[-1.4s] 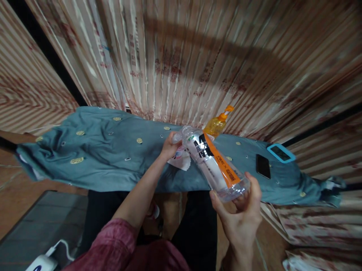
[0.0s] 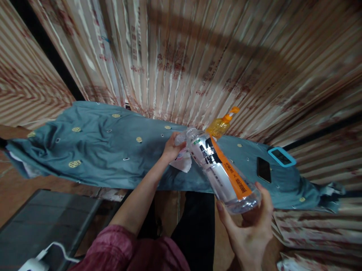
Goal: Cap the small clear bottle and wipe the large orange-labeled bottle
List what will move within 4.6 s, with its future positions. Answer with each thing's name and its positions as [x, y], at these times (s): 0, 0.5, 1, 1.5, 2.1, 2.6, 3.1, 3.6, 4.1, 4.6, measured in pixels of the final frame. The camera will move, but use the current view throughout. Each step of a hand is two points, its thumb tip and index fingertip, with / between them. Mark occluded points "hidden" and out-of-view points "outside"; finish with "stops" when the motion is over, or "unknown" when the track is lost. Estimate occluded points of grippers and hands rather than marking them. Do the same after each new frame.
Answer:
large clear bottle with orange label: [222, 171] [227, 174] [229, 173] stops
right hand: [217, 200]/[258, 183] [221, 202]/[264, 183] [225, 201]/[266, 180] stops

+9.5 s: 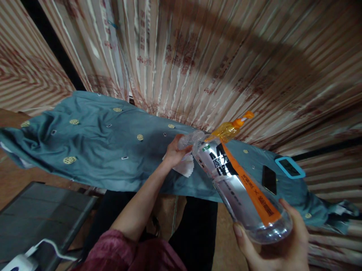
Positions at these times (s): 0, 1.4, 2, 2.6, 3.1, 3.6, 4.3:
right hand: [229, 221]/[287, 204] [231, 219]/[282, 199] [230, 218]/[278, 198] [230, 217]/[279, 197] [230, 217]/[279, 197] [230, 217]/[282, 198] [231, 217]/[284, 199]

